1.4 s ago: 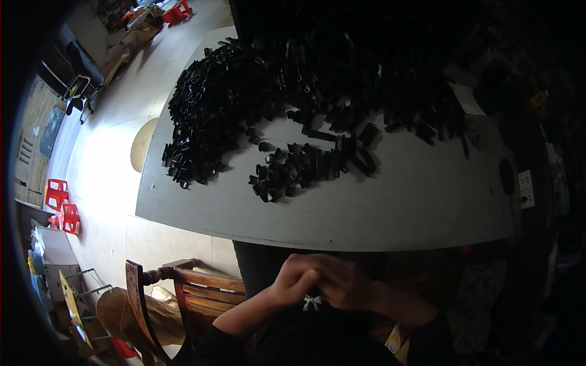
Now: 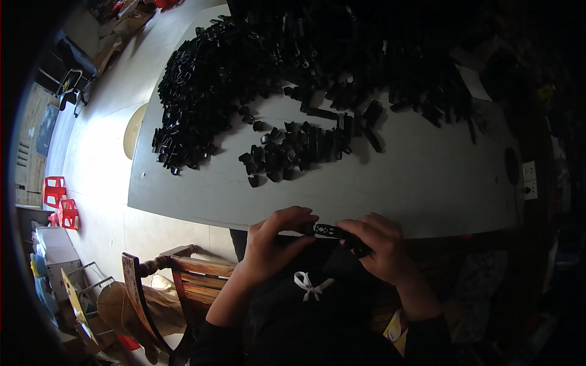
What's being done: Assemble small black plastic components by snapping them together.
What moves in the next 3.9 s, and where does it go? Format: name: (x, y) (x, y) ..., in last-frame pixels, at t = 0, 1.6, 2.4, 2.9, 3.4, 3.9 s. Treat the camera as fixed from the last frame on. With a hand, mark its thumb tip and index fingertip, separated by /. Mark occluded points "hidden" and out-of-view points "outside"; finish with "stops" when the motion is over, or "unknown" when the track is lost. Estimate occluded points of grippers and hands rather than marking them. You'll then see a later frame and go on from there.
long black plastic piece: (372, 113) (353, 196) (321, 238) (328, 246) (328, 252) hidden
small black plastic cap: (254, 181) (275, 207) (307, 234) hidden hidden hidden
left hand: (308, 239)/(303, 213) (273, 213)/(276, 200) (306, 244)/(302, 242) (305, 253)/(299, 252) (308, 261)/(306, 259) (302, 258)/(331, 261)
right hand: (354, 243)/(341, 221) (361, 195)/(356, 181) (328, 245)/(330, 225) (345, 261)/(346, 240) (355, 264)/(340, 248) (317, 277)/(310, 269)

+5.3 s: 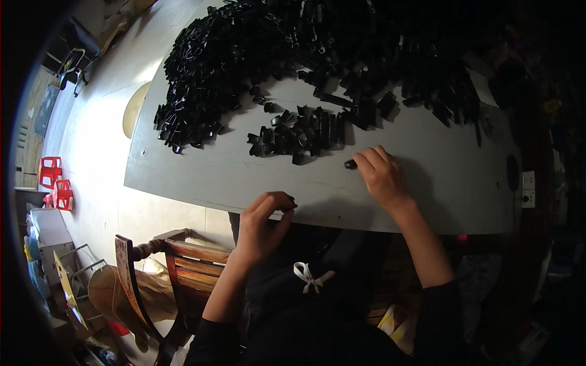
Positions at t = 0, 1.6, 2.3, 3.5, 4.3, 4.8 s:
long black plastic piece: (340, 129) (348, 126) (335, 215) hidden hidden hidden
long black plastic piece: hidden hidden (334, 134) (341, 154) (355, 211) (340, 221)
small black plastic cap: hidden hidden hidden (306, 150) (318, 206) (320, 219)
left hand: (285, 215)/(286, 208) (295, 169)/(293, 162) (313, 221)/(310, 215) (305, 168)/(309, 159) (312, 214)/(312, 207) (314, 227)/(315, 223)
right hand: (360, 167)/(352, 158) (352, 130)/(353, 116) (344, 225)/(340, 204) (337, 164)/(335, 148) (346, 216)/(348, 194) (355, 227)/(350, 215)

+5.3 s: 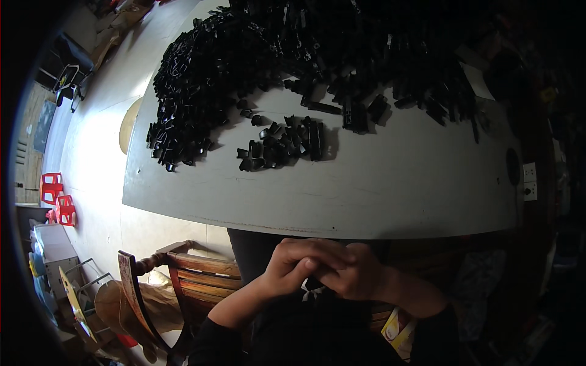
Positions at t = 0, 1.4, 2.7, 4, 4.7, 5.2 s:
long black plastic piece: hidden hidden (365, 145) (328, 233) hidden hidden
long black plastic piece: hidden hidden hidden (350, 114) (350, 114) (348, 139)
small black plastic cap: hidden hidden hidden (255, 165) (255, 165) (270, 185)
left hand: (315, 260)/(338, 266) (316, 258)/(315, 235) (275, 178)/(271, 171) (306, 239)/(305, 234) (298, 241)/(327, 247) (257, 177)/(261, 164)
right hand: (318, 271)/(317, 271) (341, 263)/(341, 242) (368, 153)/(365, 136) (346, 244)/(340, 223) (322, 266)/(313, 258) (365, 135)/(351, 127)

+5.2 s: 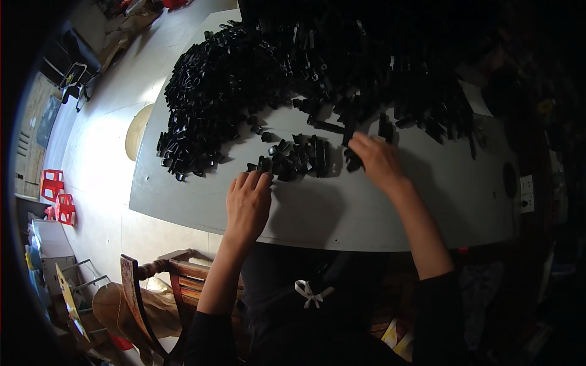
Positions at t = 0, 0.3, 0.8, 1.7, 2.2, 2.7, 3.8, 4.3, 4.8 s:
long black plastic piece: (353, 157) (355, 192) (339, 248) hidden hidden hidden hidden hidden hidden
long black plastic piece: hidden hidden hidden hidden hidden (353, 135) (353, 135) (363, 139) (334, 231)
small black plastic cap: (281, 198) (289, 209) (315, 245) hidden hidden hidden hidden hidden hidden
small black plastic cap: hidden (253, 182) (253, 182) (253, 182) (250, 185) (279, 218) hidden hidden hidden
left hand: (265, 190)/(270, 178) (288, 216)/(292, 201) (313, 253)/(305, 245) (302, 274)/(337, 283) (256, 191)/(253, 182) (280, 223)/(276, 219) (299, 223)/(303, 220) (282, 187)/(274, 185) (311, 240)/(307, 224)
right hand: (368, 153)/(355, 145) (365, 197)/(360, 184) (351, 245)/(354, 241) (324, 293)/(325, 290) (321, 249)/(320, 228) (343, 200)/(336, 189) (328, 235)/(322, 228) (360, 144)/(367, 132) (346, 233)/(344, 224)

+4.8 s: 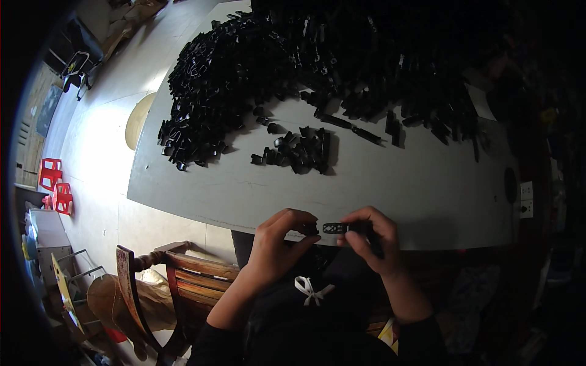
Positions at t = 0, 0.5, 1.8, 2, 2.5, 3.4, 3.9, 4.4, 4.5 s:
long black plastic piece: (341, 228) (337, 253) hidden hidden hidden hidden hidden hidden hidden
long black plastic piece: (367, 135) (367, 135) (366, 152) (340, 210) (331, 243) hidden hidden hidden hidden
long black plastic piece: (337, 122) (337, 122) (337, 122) (337, 122) (337, 122) (330, 123) (366, 185) (342, 234) (341, 239)
small black plastic cap: (310, 230) (318, 250) hidden hidden hidden hidden hidden hidden hidden
small black plastic cap: (257, 159) (257, 159) (257, 171) (299, 208) (316, 239) hidden hidden hidden hidden
small black plastic cap: hidden hidden hidden hidden hidden hidden (285, 194) (314, 232) (315, 236)
left hand: (313, 237)/(310, 220) (317, 258)/(323, 240) (264, 175)/(259, 169) (294, 216)/(292, 210) (312, 246)/(313, 244) (269, 169)/(273, 156) (279, 183)/(281, 183) (313, 240)/(317, 218) (314, 244)/(319, 222)
right hand: (351, 230)/(348, 221) (342, 260)/(341, 244) (372, 159)/(375, 148) (351, 216)/(347, 198) (339, 248)/(332, 235) (338, 125)/(336, 118) (359, 183)/(359, 170) (356, 241)/(361, 231) (354, 245)/(360, 235)

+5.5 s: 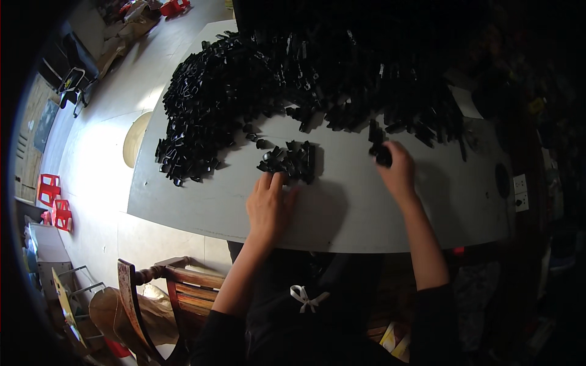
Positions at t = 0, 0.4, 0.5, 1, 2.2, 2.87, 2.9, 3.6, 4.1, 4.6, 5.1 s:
long black plastic piece: (382, 156) (383, 161) (364, 188) (321, 235) hidden hidden hidden hidden hidden hidden hidden
long black plastic piece: hidden (309, 163) (309, 163) (309, 163) (309, 163) (317, 236) (318, 237) (324, 244) (323, 250) hidden hidden
small black plastic cap: hidden (282, 186) (284, 197) (307, 236) hidden hidden hidden hidden hidden hidden hidden
small black plastic cap: hidden hidden (275, 179) (275, 179) (276, 180) (302, 233) (302, 234) (310, 243) (312, 247) hidden hidden
left hand: (289, 188)/(284, 180) (284, 192)/(280, 188) (284, 207)/(283, 202) (301, 244)/(301, 240) (273, 197)/(281, 186) (300, 245)/(294, 229) (301, 246)/(295, 230) (307, 256)/(304, 240) (309, 261)/(308, 245) (318, 227)/(333, 223) (310, 190)/(307, 187)
right hand: (371, 161)/(377, 148) (372, 170)/(383, 160) (362, 195)/(365, 180) (340, 246)/(334, 226) (321, 168)/(312, 161) (326, 233)/(332, 238) (326, 234)/(331, 238) (332, 242)/(336, 245) (330, 249)/(334, 250) (324, 251)/(324, 235) (365, 136)/(381, 134)

